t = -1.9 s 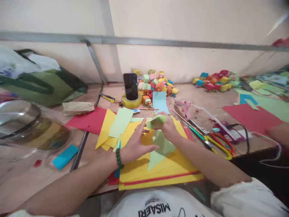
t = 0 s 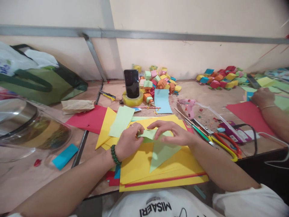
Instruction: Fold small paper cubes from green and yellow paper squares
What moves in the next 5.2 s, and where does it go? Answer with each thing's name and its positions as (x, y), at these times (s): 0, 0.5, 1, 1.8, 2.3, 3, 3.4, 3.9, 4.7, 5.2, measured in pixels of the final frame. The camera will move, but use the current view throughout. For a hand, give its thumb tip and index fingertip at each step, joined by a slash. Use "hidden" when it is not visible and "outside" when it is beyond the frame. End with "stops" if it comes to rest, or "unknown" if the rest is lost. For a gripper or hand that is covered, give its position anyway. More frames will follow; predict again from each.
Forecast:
green paper cube: (150, 134) (148, 135) (145, 138) (147, 138) (147, 141) (150, 145) (150, 138) (148, 132) (145, 132) (146, 136)
left hand: (138, 138)/(140, 136) (138, 139)/(142, 137) (141, 139)/(147, 134) (142, 138)/(145, 134) (142, 139)/(147, 139) (144, 139)/(147, 145) (144, 136)/(147, 139) (143, 133)/(143, 139) (142, 132)/(143, 135) (144, 139)/(143, 142)
right hand: (159, 137)/(157, 140) (152, 134)/(153, 135) (150, 135)/(149, 135) (150, 136)/(150, 137) (151, 140)/(148, 137) (149, 138)/(148, 139) (156, 126)/(158, 124) (151, 134)/(151, 130) (151, 131)/(149, 132) (149, 136)/(149, 135)

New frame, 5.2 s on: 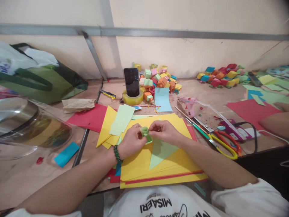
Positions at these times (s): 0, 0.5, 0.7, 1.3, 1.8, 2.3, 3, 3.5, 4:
green paper cube: (146, 134) (145, 131) (146, 132) (150, 139) (149, 137) (148, 137) (151, 137) (151, 135) (154, 138)
left hand: (144, 137)/(143, 140) (143, 129)/(148, 126) (143, 130)/(150, 126) (146, 135)/(147, 142) (146, 136)/(147, 133) (145, 134)/(147, 140) (145, 138)/(150, 139) (143, 122)/(152, 121) (149, 130)/(152, 121)
right hand: (149, 134)/(150, 134) (149, 134)/(151, 130) (149, 131)/(151, 129) (149, 131)/(152, 135) (153, 136)/(153, 136) (152, 128)/(151, 134) (149, 134)/(151, 135) (152, 131)/(153, 135) (154, 135)/(151, 135)

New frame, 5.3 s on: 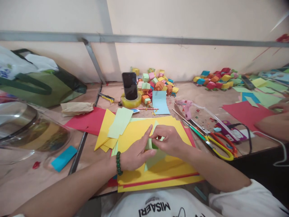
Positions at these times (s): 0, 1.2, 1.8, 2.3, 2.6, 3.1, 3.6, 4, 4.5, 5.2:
left hand: (157, 150)/(151, 126) (152, 151)/(155, 129) (150, 148)/(150, 125) (147, 148)/(150, 125) (148, 149)/(151, 126) (150, 152)/(150, 124) (151, 151)/(149, 124) (151, 144)/(151, 126) (151, 149)/(151, 126) (149, 149)/(150, 128)
right hand: (156, 138)/(153, 143) (154, 139)/(154, 144) (153, 137)/(152, 140) (155, 132)/(157, 137) (155, 133)/(157, 139) (154, 132)/(156, 138) (155, 132)/(154, 136) (153, 135)/(151, 136) (152, 136)/(152, 141) (150, 135)/(151, 138)

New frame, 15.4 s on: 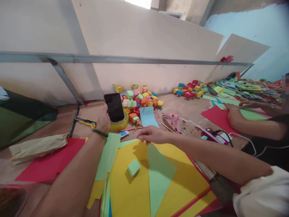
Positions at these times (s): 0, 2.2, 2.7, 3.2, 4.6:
right hand: (137, 135)/(135, 139) (122, 103)/(121, 104) (121, 101)/(121, 104) unknown

